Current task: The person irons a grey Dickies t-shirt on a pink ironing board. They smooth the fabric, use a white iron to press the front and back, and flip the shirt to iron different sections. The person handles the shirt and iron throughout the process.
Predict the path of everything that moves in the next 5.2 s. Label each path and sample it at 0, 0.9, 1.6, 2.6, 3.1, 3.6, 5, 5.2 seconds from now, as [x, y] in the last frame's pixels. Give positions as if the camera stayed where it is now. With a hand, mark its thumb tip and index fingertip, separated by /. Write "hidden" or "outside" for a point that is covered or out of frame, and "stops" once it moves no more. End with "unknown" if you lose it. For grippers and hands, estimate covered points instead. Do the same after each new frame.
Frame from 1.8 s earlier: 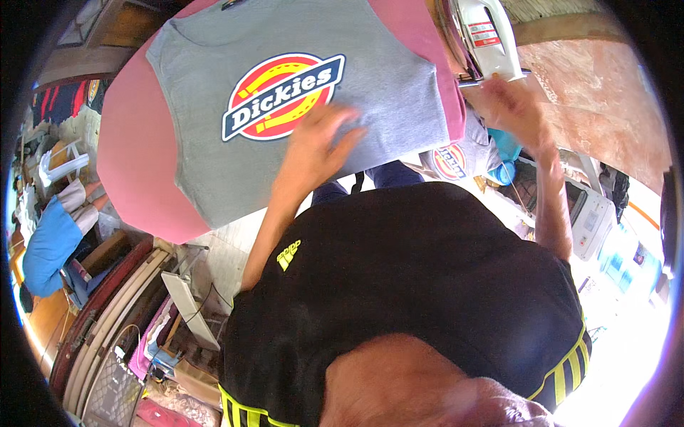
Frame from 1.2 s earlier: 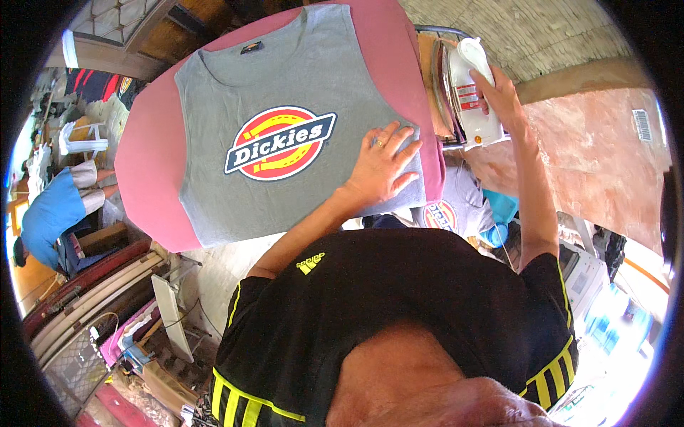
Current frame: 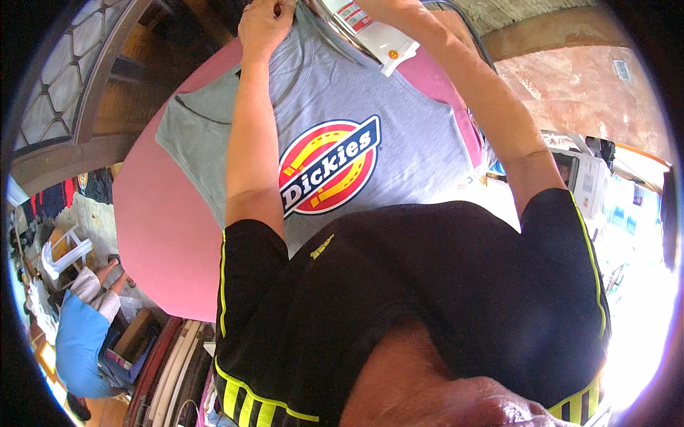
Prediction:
white clothes iron: [353, 21] [369, 27] [383, 52] [324, 68] [271, 121] [235, 140] [214, 110] [216, 112]
left hand: [288, 4]/[281, 6] [282, 4]/[280, 7] [278, 10]/[275, 13] [159, 107]/[153, 120] [163, 102]/[157, 118] [168, 96]/[163, 111] [157, 131]/[147, 129] [151, 135]/[147, 138]
right hand: outside outside [377, 32]/[378, 12] [338, 59]/[326, 40] [256, 122]/[246, 100] [202, 150]/[203, 120] [153, 112]/[173, 90] [160, 112]/[176, 88]

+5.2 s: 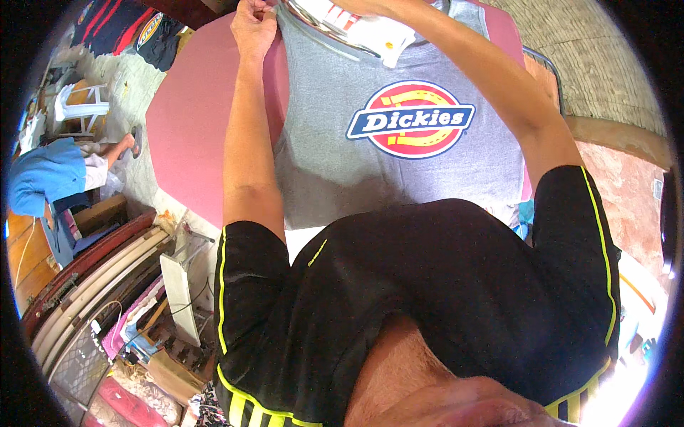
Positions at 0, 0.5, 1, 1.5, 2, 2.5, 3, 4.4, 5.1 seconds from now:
white clothes iron: [344, 23] [350, 21] [368, 18] [322, 96] [303, 157] [275, 184] outside [435, 15] [461, 27]
left hand: [266, 9]/[261, 8] [269, 7]/[263, 7] [256, 158]/[244, 161] [261, 165]/[262, 170] [268, 235]/[259, 239] [291, 240]/[283, 240] [522, 160]/[524, 136] [381, 57]/[340, 28] [375, 59]/[342, 28]
right hand: outside outside outside [303, 94]/[297, 76] [280, 160]/[271, 140] [245, 202]/[238, 170] outside outside [457, 7]/[457, 4]

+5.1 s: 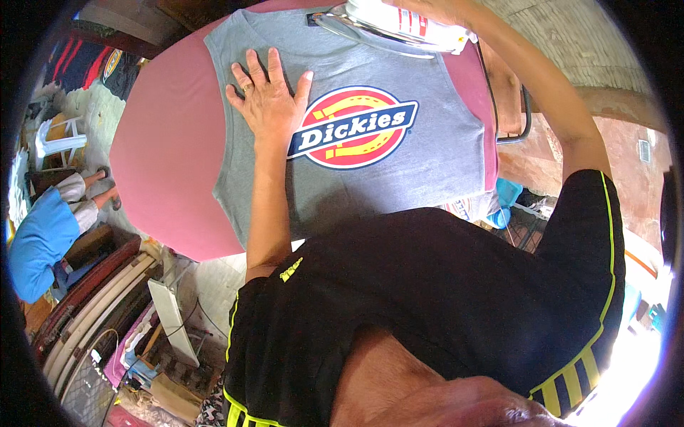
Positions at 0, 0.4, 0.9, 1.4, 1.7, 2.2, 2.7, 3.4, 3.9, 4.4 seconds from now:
white clothes iron: [398, 23] [432, 44] [386, 46] [371, 52] [370, 43] [481, 75] [435, 41] [464, 95] [423, 48] [387, 44]
left hand: [310, 75]/[273, 49] [304, 74]/[273, 48] [274, 65]/[267, 44] [253, 57]/[249, 41] [252, 55]/[249, 37] [372, 92]/[365, 54] [370, 90]/[363, 51] [366, 93]/[360, 49] [282, 40]/[272, 16] [237, 17]/[223, 17]
right hand: [388, 3]/outside [439, 34]/[439, 28] [386, 42]/[389, 24] [378, 48]/[380, 30] [362, 32]/[366, 13] [495, 53]/[493, 45] outside [475, 72]/[476, 54] [421, 30]/[423, 20] [395, 31]/[397, 18]

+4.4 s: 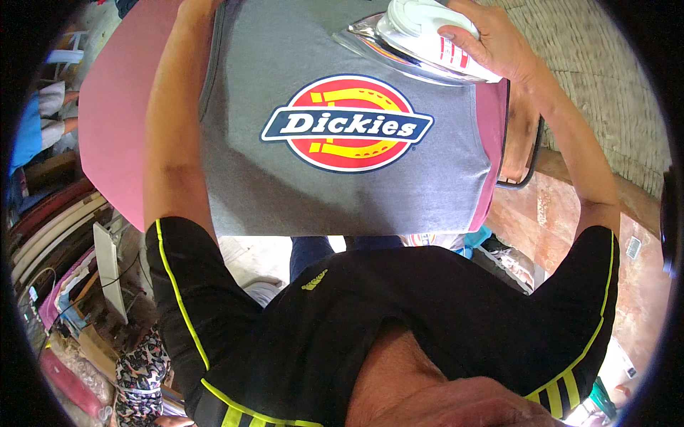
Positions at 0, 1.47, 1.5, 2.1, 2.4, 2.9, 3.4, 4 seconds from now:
white clothes iron: [425, 45] [452, 24] [445, 24] [429, 26] [394, 7] [386, 6] [381, 7] outside
right hand: [442, 34]/[450, 23] outside outside outside outside outside outside outside

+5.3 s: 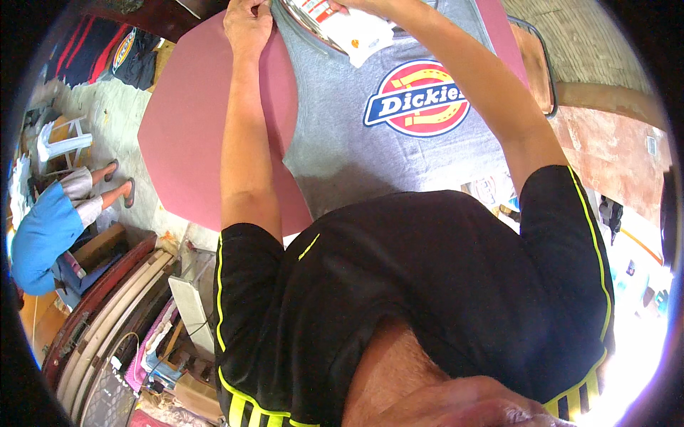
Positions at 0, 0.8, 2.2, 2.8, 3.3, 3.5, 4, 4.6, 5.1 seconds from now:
white clothes iron: [333, 22] [343, 4] [337, 5] [350, 34] [370, 36] [362, 51] [345, 69] [343, 85] [329, 107]
left hand: [262, 4]/[261, 5] [264, 4]/[266, 2] [289, 56]/[273, 48] [299, 113]/[258, 106] [281, 129]/[246, 124] [280, 128]/[245, 121] [272, 139]/[240, 130] [249, 155]/[224, 158] [225, 217]/[210, 191]
right hand: outside outside outside [320, 11]/[315, 6] [355, 18]/[348, 9] [352, 37]/[341, 28] [337, 60]/[323, 50] [329, 68]/[312, 61] [320, 100]/[313, 81]

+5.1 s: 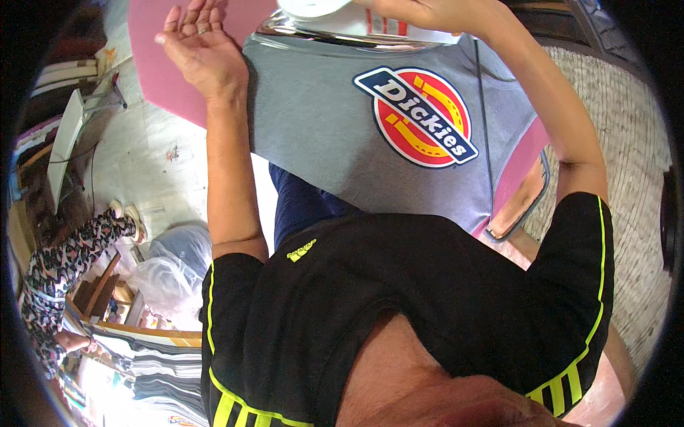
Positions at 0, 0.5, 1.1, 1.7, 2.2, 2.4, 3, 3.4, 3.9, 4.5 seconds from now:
white clothes iron: [356, 22] [406, 12] [497, 18] [536, 87] [437, 3] [432, 3] [510, 72] [507, 111] [493, 90] [474, 62]
left hand: [155, 38]/[174, 9] [201, 9]/outside [342, 36]/[334, 31] [420, 12]/outside outside outside outside outside outside outside
right hand: [360, 4]/outside outside outside [582, 83]/[568, 85] outside outside [544, 26]/[533, 42] [520, 116]/[523, 112] [504, 77]/[515, 68] [477, 42]/[491, 45]

